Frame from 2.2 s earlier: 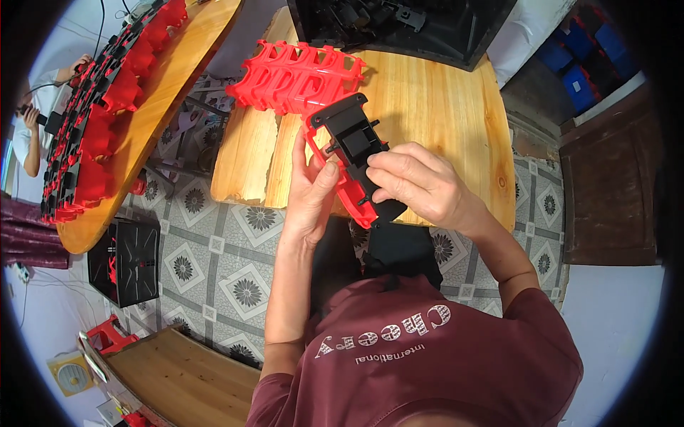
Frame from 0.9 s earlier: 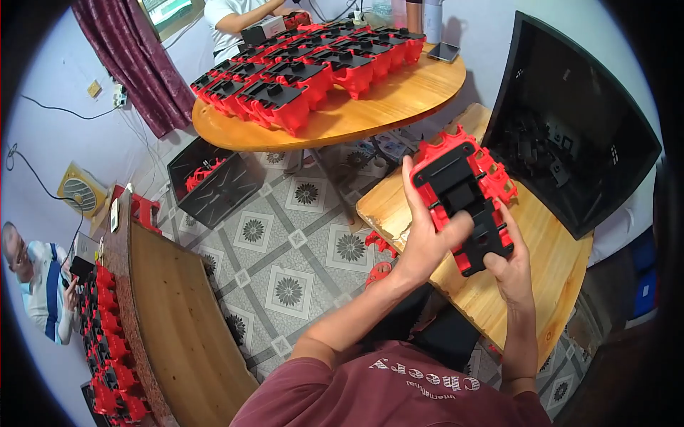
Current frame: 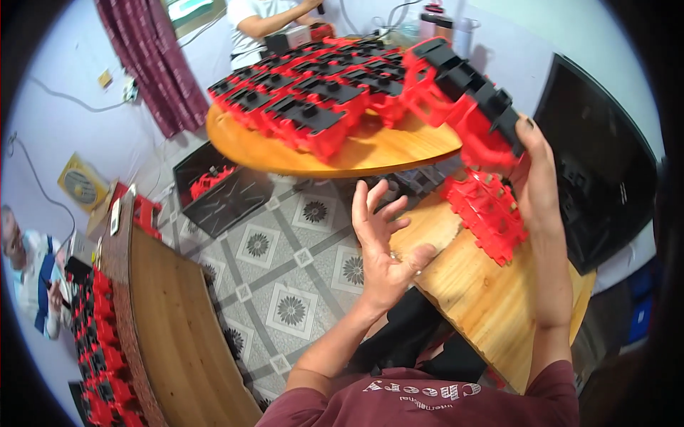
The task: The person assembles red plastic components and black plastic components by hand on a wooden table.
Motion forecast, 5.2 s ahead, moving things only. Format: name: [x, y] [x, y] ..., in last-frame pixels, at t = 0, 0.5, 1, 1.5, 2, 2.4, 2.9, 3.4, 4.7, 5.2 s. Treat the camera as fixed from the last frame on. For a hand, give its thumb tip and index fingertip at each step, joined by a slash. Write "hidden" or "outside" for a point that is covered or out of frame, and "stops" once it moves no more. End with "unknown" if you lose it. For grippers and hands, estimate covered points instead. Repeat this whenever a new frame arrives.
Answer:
red plastic toy car shell: [454, 117] [438, 129] [479, 106] [463, 96] [468, 90] stops
black plastic chassis plate: [468, 88] [454, 110] [485, 89] [470, 81] stops
red plastic toy car shell: [502, 235] [502, 235] [502, 235] [502, 235] [524, 232] [541, 311] [532, 317] [528, 321] [503, 303] [511, 290]
black plastic chassis plate: hidden hidden hidden hidden hidden [561, 240] [538, 238] [552, 271] [532, 293] [525, 305]
left hand: [437, 245]/[361, 183] [453, 226]/[410, 158] [465, 137]/[441, 103] [470, 131]/[455, 94] [489, 202]/[498, 188] [514, 260]/[519, 237] [519, 309]/[496, 291] [526, 317]/[515, 287] [512, 298]/[498, 255] [516, 307]/[506, 253]
right hand: [518, 125]/[498, 119] [490, 133]/[481, 126] [506, 95]/[501, 105] [491, 82]/[483, 91] [520, 212]/[525, 205] [551, 288]/[551, 274] [535, 235]/[544, 217] [559, 279]/[559, 271] [515, 314]/[530, 315] [542, 272]/[536, 260]

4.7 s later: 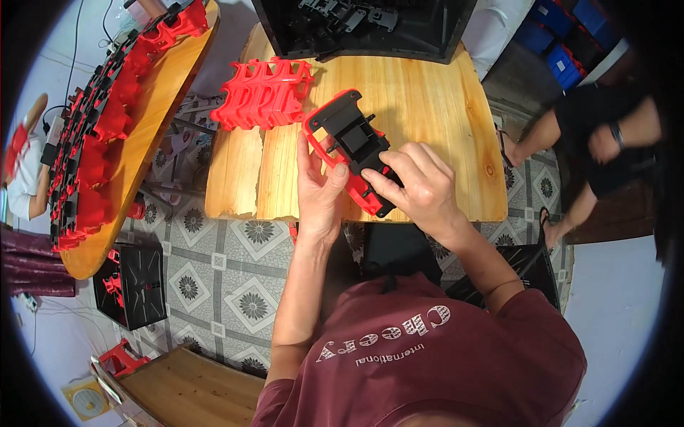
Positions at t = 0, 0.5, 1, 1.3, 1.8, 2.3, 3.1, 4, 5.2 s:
red plastic toy car shell: [344, 176] [334, 158] [180, 68] [162, 53] [161, 51] [168, 46] stops
black plastic chassis plate: [357, 144] [364, 161] [184, 42] [158, 38] [157, 38] [157, 31] stops
red plastic toy car shell: [289, 93] [289, 93] [289, 93] [289, 93] [289, 93] [291, 90] [367, 175] [317, 182] [327, 183]
black plastic chassis plate: hidden hidden hidden hidden hidden hidden hidden [405, 112] [335, 154]
left hand: [347, 164]/[307, 130] [365, 166]/[307, 123] [166, 73]/[162, 89] [204, 59]/[154, 49] [189, 48]/[171, 26] [231, 92]/[218, 73] [309, 142]/[349, 117] [266, 166]/[283, 153] [299, 152]/[290, 131]
right hand: [372, 174]/[389, 161] [359, 108]/[348, 99] [231, 76]/[229, 40] [195, 40]/[193, 22] [190, 5]/outside [280, 65]/[276, 54] [367, 87]/[359, 81] [416, 90]/[410, 81] [361, 182]/[370, 165]

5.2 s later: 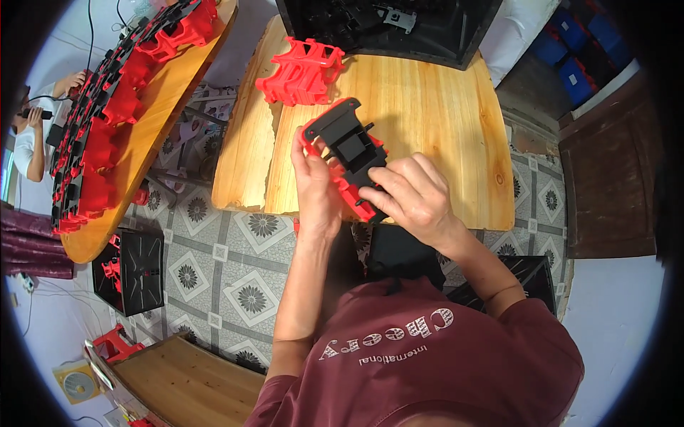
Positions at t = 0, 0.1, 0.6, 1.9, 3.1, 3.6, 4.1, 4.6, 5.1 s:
red plastic toy car shell: [340, 181] [345, 182] [216, 154] [127, 76] hidden hidden hidden hidden hidden
black plastic chassis plate: [353, 153] [359, 164] [312, 124] [147, 54] hidden hidden hidden hidden hidden
red plastic toy car shell: [314, 73] [314, 73] [314, 73] [314, 73] [423, 128] [351, 161] [305, 157] [295, 173] [269, 184]
black plastic chassis plate: hidden hidden hidden hidden hidden [359, 21] [325, 130] [309, 149] [294, 151]
left hand: [316, 148]/[306, 126] [339, 150]/[309, 125] [275, 110]/[261, 97] [99, 174]/[63, 192] [358, 131]/[309, 97] [294, 165]/[312, 139] [265, 139]/[287, 123] [286, 147]/[269, 128] [273, 151]/[232, 139]
right hand: [377, 183]/[388, 167] [378, 170]/[387, 137] [358, 158]/[346, 93] [171, 41]/[200, 26] [409, 94]/[407, 78] [358, 17]/[358, 8] [361, 160]/[340, 136] [343, 180]/[323, 151] [332, 160]/[303, 98]

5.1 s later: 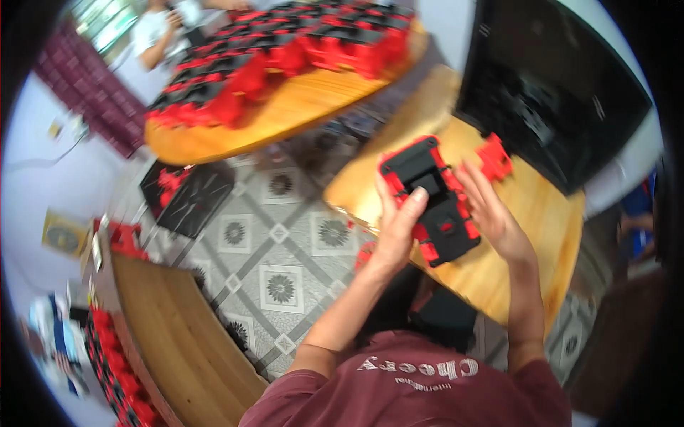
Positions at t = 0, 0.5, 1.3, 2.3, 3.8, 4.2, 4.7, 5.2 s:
red plastic toy car shell: [419, 222] [157, 176] hidden hidden hidden hidden hidden hidden
black plastic chassis plate: [433, 203] [165, 199] hidden hidden hidden hidden hidden hidden
red plastic toy car shell: [494, 159] [494, 159] [494, 159] [419, 208] [440, 224] [400, 193] [102, 203] [152, 116]
black plastic chassis plate: hidden hidden hidden [499, 149] [456, 216] [404, 195] [127, 213] [151, 102]
left hand: [424, 196]/[381, 160] [166, 201]/[134, 197] [102, 215]/[112, 211] [408, 192]/[425, 188] [460, 209]/[441, 171] [394, 194]/[332, 160] [125, 215]/[106, 237] [139, 97]/[149, 97]
right hand: [468, 230]/[460, 166] [382, 222]/[376, 145] [492, 216]/[496, 208] [503, 140]/[506, 137] [480, 181]/[477, 172] [424, 240]/[418, 175] [317, 231]/[295, 160] [486, 245]/[492, 225]

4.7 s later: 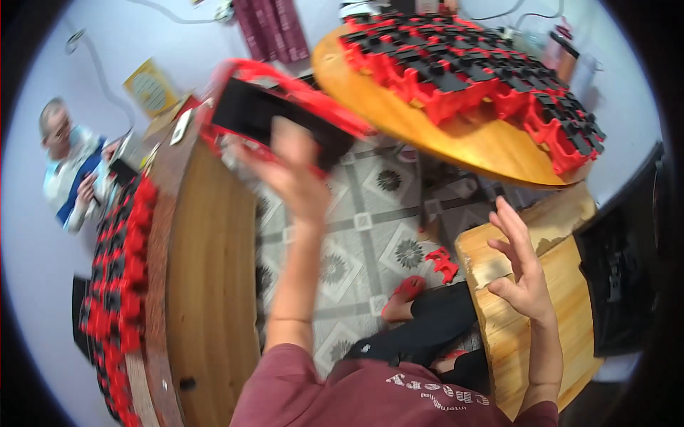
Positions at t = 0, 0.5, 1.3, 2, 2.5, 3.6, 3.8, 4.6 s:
red plastic toy car shell: [283, 94] [330, 43] hidden hidden hidden hidden hidden hidden
black plastic chassis plate: [283, 122] [334, 30] hidden hidden hidden hidden hidden hidden
long nested stack of red shells: hidden hidden [545, 414] [537, 390] [544, 389] [577, 416] [567, 334] [565, 301]
left hand: [289, 125]/[231, 124] [324, 17]/[335, 23] [561, 205]/[562, 183] outside [496, 408]/[497, 414] [555, 349]/[559, 338] [570, 211]/[568, 211] [565, 402]/[587, 364]
right hand: [488, 290]/[500, 213] [541, 363]/[552, 350] outside [565, 370]/[578, 374] [568, 360]/[579, 352] unknown

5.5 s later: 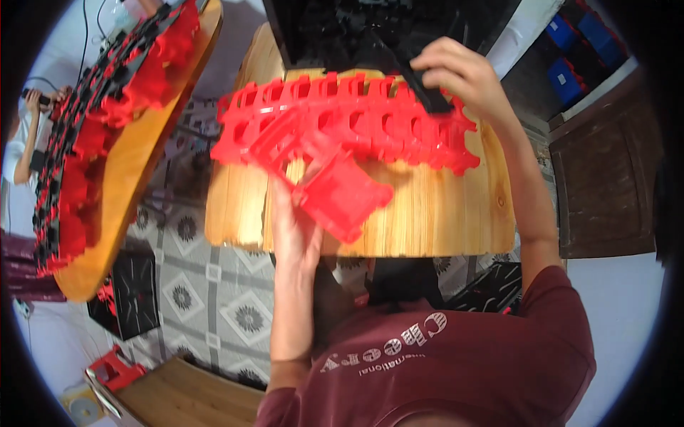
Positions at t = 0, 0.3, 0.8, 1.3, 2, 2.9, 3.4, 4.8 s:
red plastic toy car shell: [324, 174] [338, 215] [332, 216] [281, 237] [111, 155] hidden hidden hidden
black plastic chassis plate: [411, 75] [352, 191] [353, 195] [304, 219] [99, 134] hidden hidden hidden
red plastic toy car shell: [457, 133] [457, 133] [457, 133] [457, 133] [457, 133] [464, 137] [351, 169] [336, 272]
left hand: [273, 180]/[288, 156] [301, 188]/[310, 163] [350, 203]/[292, 153] [335, 266]/[206, 216] [125, 144]/[93, 136] [413, 160]/[415, 128] [336, 193]/[287, 157] [311, 258]/[293, 221]
right hand: [429, 82]/[420, 70] [386, 222]/[376, 208] [367, 153]/[369, 111] [361, 260]/[330, 183] [135, 147]/[141, 75] [466, 155]/[465, 150] [388, 74]/[374, 64] [350, 252]/[315, 268]

